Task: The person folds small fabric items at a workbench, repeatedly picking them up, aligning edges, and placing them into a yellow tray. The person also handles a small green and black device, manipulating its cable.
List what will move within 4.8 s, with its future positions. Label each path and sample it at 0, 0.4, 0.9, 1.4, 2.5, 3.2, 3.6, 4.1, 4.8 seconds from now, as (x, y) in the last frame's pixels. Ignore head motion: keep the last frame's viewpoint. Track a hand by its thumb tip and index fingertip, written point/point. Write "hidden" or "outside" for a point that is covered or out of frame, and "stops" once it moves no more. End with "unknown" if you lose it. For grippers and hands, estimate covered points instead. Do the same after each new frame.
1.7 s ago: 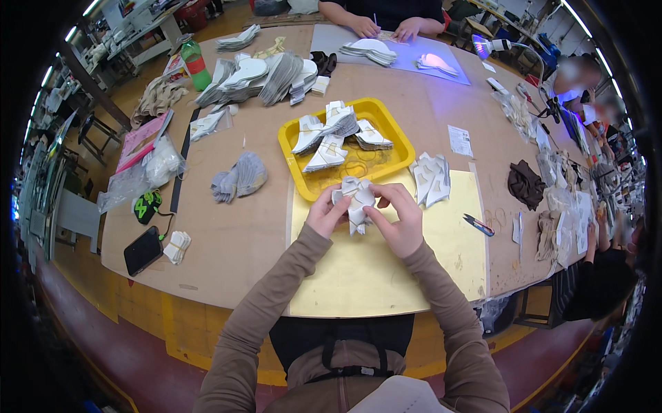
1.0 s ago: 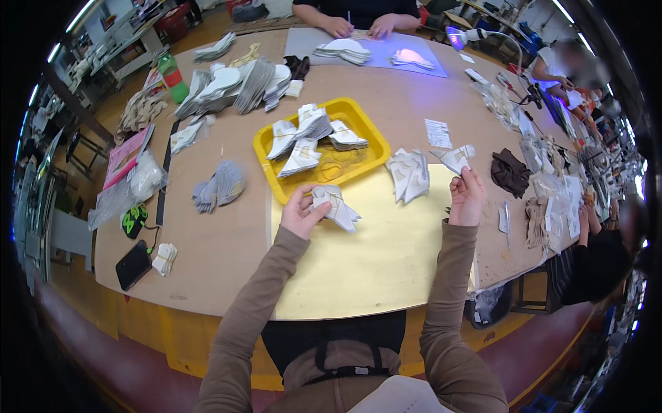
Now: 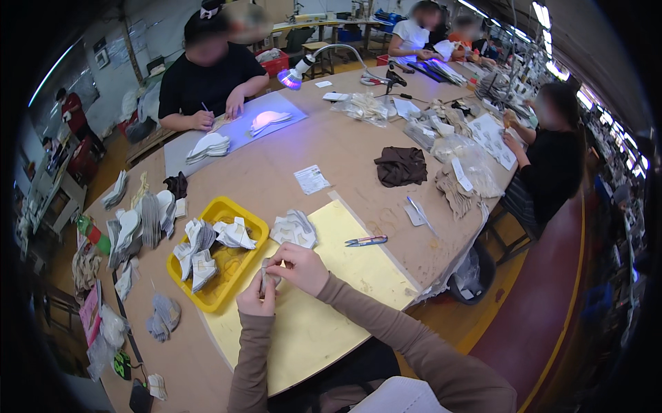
stack of grey-white fabric pieces: (294, 229) (294, 229) (294, 229) (294, 229) (282, 254) (275, 285) (267, 279) (269, 280) (257, 283)
small bundle of white fabric pieces: (269, 277) (260, 284) (248, 285) (266, 297) hidden hidden hidden hidden hidden
left hand: (271, 280)/(266, 269) (257, 286)/(257, 280) (245, 286)/(248, 282) (269, 295)/(269, 290) (288, 284)/(282, 276) (279, 286)/(256, 258) (279, 288)/(257, 262) (281, 288)/(258, 263) (275, 286)/(239, 258)
right hand: (273, 269)/(272, 265) (266, 276)/(268, 272) (268, 287)/(260, 284) (305, 232)/(293, 207) (275, 268)/(276, 228) (265, 267)/(259, 251) (261, 273)/(260, 246) (260, 274)/(259, 253) (254, 274)/(252, 259)

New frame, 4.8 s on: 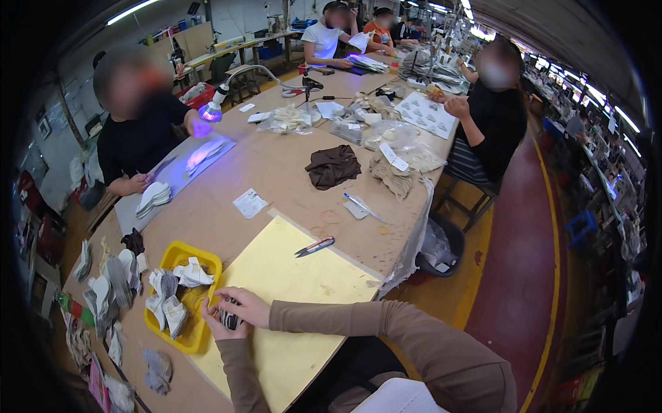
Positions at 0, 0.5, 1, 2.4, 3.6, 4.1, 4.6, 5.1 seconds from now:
stack of grey-white fabric pieces: (229, 315) (228, 313) (224, 313) (238, 305) (245, 309) (244, 311) (249, 306) (252, 305)
left hand: (246, 314)/(206, 297) (244, 316)/(210, 297) (221, 314)/(206, 304) (259, 308)/(219, 292) (262, 307)/(217, 288) (265, 307)/(216, 289) (264, 310)/(235, 292) (264, 312)/(237, 297)
right hand: (222, 307)/(217, 294) (220, 314)/(214, 281) (221, 325)/(213, 283) (239, 302)/(225, 278) (241, 306)/(235, 302) (240, 304)/(234, 302) (246, 261)/(241, 258) (244, 282)/(241, 265)

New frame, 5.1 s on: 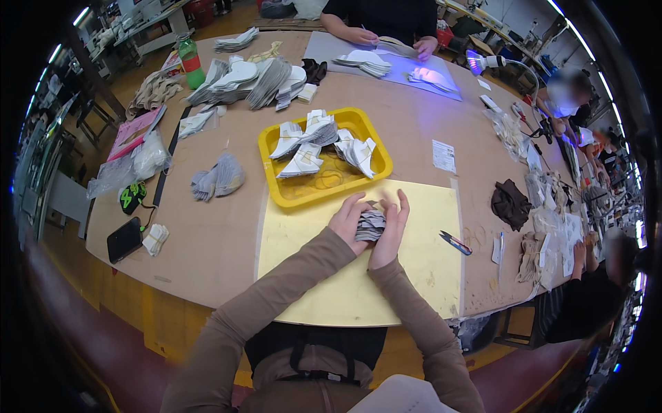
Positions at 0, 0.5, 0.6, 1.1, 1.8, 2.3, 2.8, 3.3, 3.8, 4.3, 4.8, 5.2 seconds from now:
stack of grey-white fabric pieces: (370, 224) (364, 221) (361, 223) (369, 213) (366, 212) (363, 215) (360, 219) (357, 216) (358, 221) (358, 219) (361, 222) (361, 216)
left hand: (367, 237)/(366, 205) (367, 238)/(357, 188) (366, 235)/(360, 190) (366, 235)/(362, 179) (367, 227)/(367, 193) (364, 231)/(365, 195) (363, 236)/(353, 184) (363, 239)/(348, 178) (361, 240)/(354, 181) (362, 239)/(360, 201) (365, 241)/(359, 195) (365, 237)/(354, 183)
right hand: (392, 205)/(398, 190) (380, 204)/(383, 183) (376, 207)/(387, 184) (365, 216)/(380, 180) (394, 213)/(404, 188) (361, 393)/(333, 393) (362, 217)/(385, 187) (363, 220)/(375, 191) (370, 218)/(368, 213) (406, 205)/(407, 202) (381, 211)/(382, 197) (375, 214)/(390, 183)

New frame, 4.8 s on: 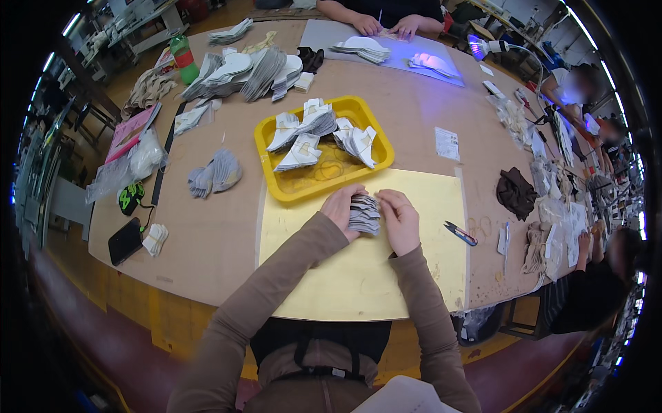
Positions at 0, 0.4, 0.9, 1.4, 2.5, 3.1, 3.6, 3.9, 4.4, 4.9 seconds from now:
left hand: (368, 233)/(361, 186) (368, 229)/(356, 174) (366, 234)/(358, 170) (365, 243)/(358, 172) (367, 239)/(359, 171) (365, 225)/(364, 188) (364, 229)/(366, 198) (362, 226)/(368, 182) (365, 231)/(359, 179) (355, 229)/(357, 188)
right hand: (384, 202)/(385, 188) (377, 205)/(393, 173) (377, 208)/(380, 186) (376, 212)/(372, 199) (382, 207)/(383, 203) (421, 193)/(422, 188) (382, 203)/(387, 188) (373, 207)/(396, 177) (392, 203)/(399, 180) (387, 204)/(393, 177)

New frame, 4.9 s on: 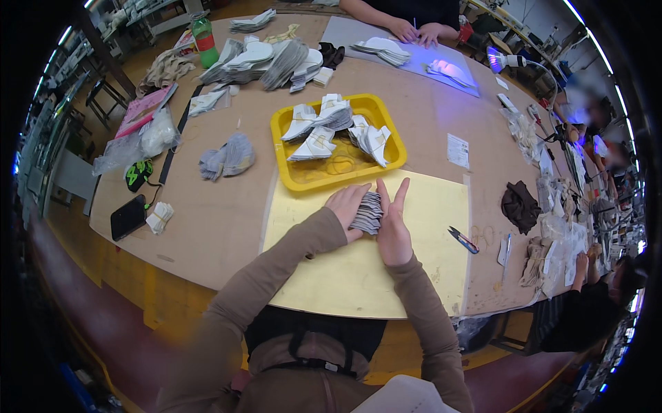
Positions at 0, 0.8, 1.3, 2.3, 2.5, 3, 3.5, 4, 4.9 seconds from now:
stack of grey-white fabric pieces: (367, 213) (364, 205) (358, 186) (368, 197) (365, 197) (354, 191) (354, 189) (360, 193) (361, 194)
left hand: (360, 225)/(366, 185) (361, 221)/(361, 187) (342, 179)/(369, 173) (359, 194)/(374, 183) (351, 196)/(371, 185) (333, 181)/(371, 169) (334, 181)/(369, 169) (343, 187)/(374, 180) (342, 186)/(379, 189)
right hand: (395, 203)/(403, 177) (392, 207)/(404, 175) (441, 198)/(436, 173) (381, 215)/(384, 217) (377, 217)/(381, 218) (391, 216)/(392, 212) (418, 216)/(422, 196) (406, 213)/(407, 177) (403, 220)/(401, 182)

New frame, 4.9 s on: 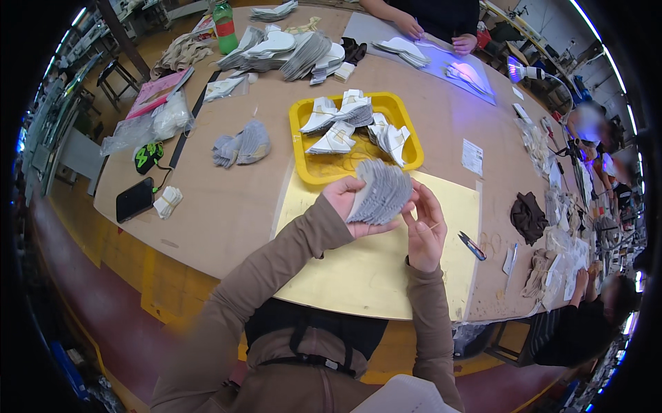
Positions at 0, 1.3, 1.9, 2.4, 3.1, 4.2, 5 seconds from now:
stack of grey-white fabric pieces: (380, 192) (363, 170) (386, 228) (390, 211) (365, 202) (388, 240) (389, 192)
left hand: (361, 183)/(397, 189) (348, 165)/(381, 170) (363, 235)/(363, 233) (374, 220)/(368, 220) (353, 210)/(373, 186) (379, 243)/(367, 244) (382, 197)/(387, 206)
right hand: (419, 221)/(419, 184) (476, 253)/(458, 224) (378, 247)/(387, 200) (377, 253)/(380, 245) (427, 205)/(413, 184) (395, 219)/(391, 210) (398, 216)/(403, 212)

